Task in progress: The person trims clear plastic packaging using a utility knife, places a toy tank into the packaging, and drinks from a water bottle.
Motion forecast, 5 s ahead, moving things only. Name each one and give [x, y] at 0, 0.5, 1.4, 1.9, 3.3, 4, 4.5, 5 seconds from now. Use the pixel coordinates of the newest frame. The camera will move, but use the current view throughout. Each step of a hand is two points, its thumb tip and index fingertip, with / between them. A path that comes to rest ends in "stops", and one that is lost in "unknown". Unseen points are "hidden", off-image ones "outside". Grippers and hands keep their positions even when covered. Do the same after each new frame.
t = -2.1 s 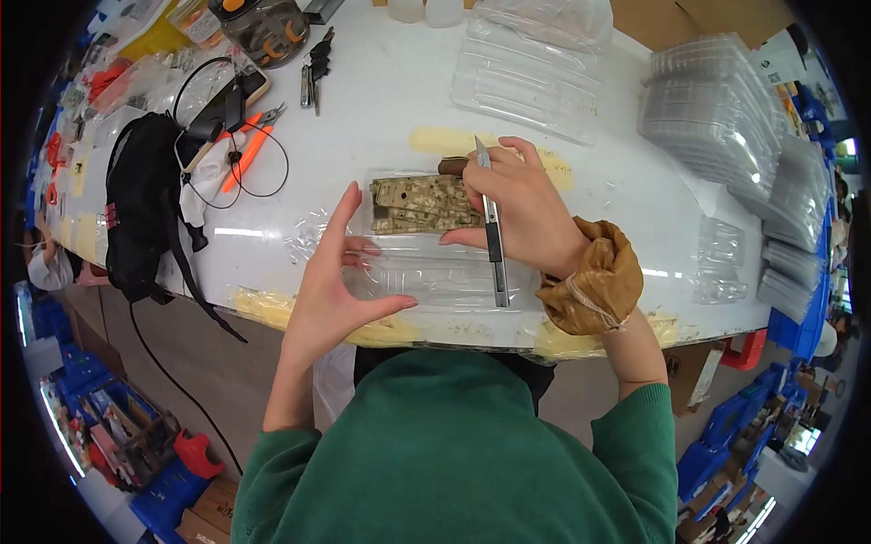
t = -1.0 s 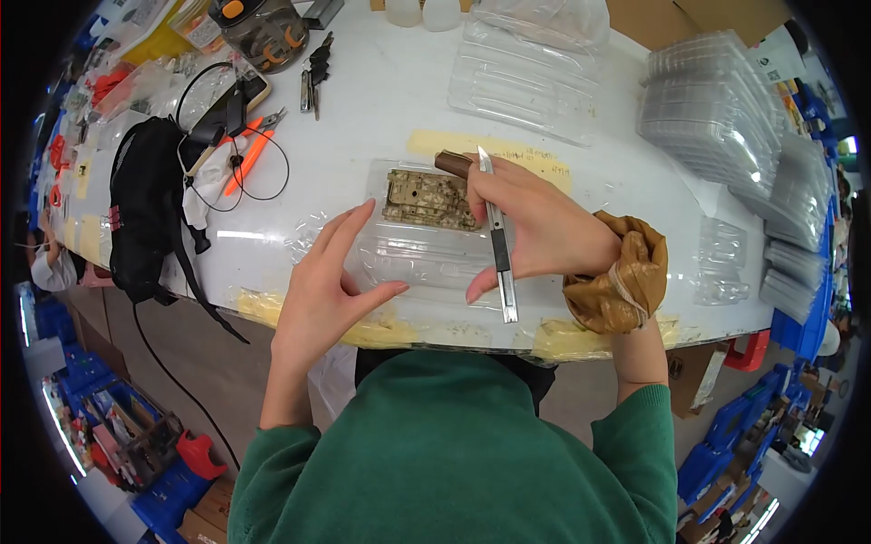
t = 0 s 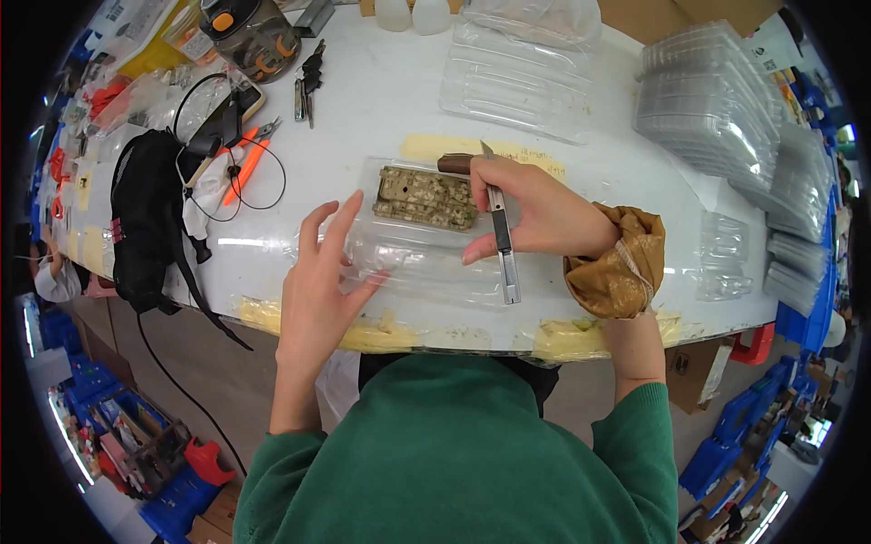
camouflage toy tank: [426, 199] [402, 182] [380, 118] stops
clear plastic clamshell packaging: [425, 239] [415, 251] [593, 222] [746, 275] stops
silver and black utility knife: [501, 226] [457, 206] [676, 309] [779, 332] [715, 291] [652, 342] [663, 327] hidden
water bottle with black lid and orange button: [253, 37] [253, 37] [253, 37] [253, 37] [253, 37] [249, 33] [226, 28] [519, 407]
left hand: [379, 275]/[359, 211] [376, 313]/[369, 260] [486, 309]/[470, 281] [521, 335]/[555, 279] [379, 215]/[352, 103] [247, 25]/outside [245, 26]/outside [515, 478]/outside
right hand: [464, 257]/[491, 211] [428, 218]/[445, 181] [620, 263]/[670, 281] [771, 302]/[779, 320] [703, 265]/[719, 273] [633, 317]/[654, 325] [643, 298]/[665, 307] [597, 276]/[610, 275]

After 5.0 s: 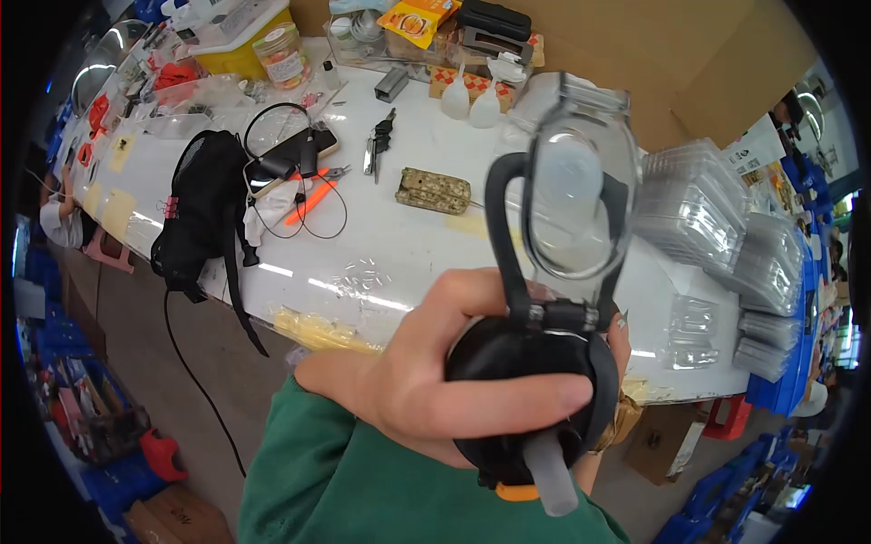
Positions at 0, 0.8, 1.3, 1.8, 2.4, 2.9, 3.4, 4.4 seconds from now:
water bottle with black lid and orange button: [531, 381] [557, 417] [555, 422] [547, 419] [368, 140] [341, 69] [370, 67] [371, 69]
left hand: [538, 395]/[532, 369] [604, 428]/[607, 470] [608, 418]/[602, 472] [587, 398]/[579, 464] [382, 142]/[304, 34] [356, 65]/[311, 18] [382, 66]/[344, 13] [365, 55]/[357, 4]
right hand: [579, 337]/[589, 337] [605, 339]/[606, 306] [609, 329]/[618, 298] [618, 328]/[630, 304] stops

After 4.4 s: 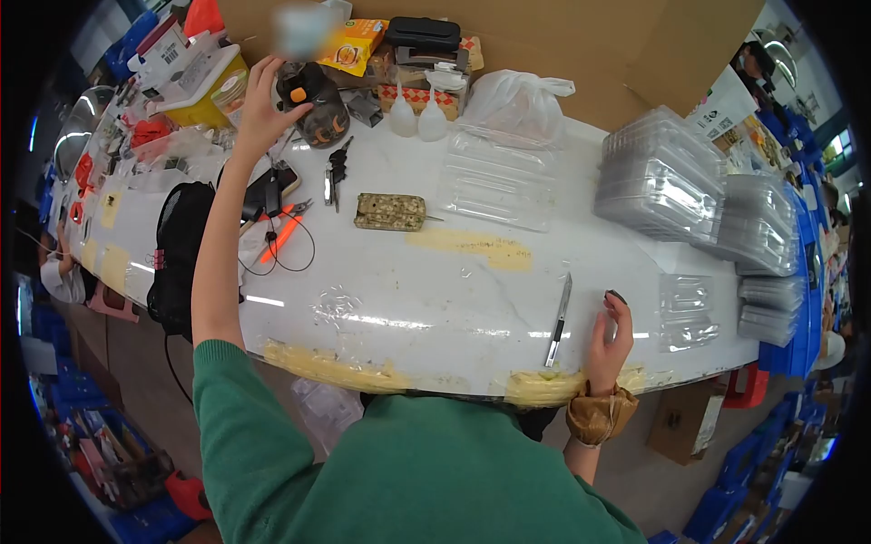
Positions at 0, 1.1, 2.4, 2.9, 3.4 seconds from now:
black neckband earphones: [264, 197] [258, 198] [76, 350] [270, 517] outside
left hand: [306, 93]/[289, 47] [230, 179]/[211, 168] unknown
right hand: [599, 319]/[607, 296] [606, 324]/[608, 308] [719, 361]/[731, 327] unknown

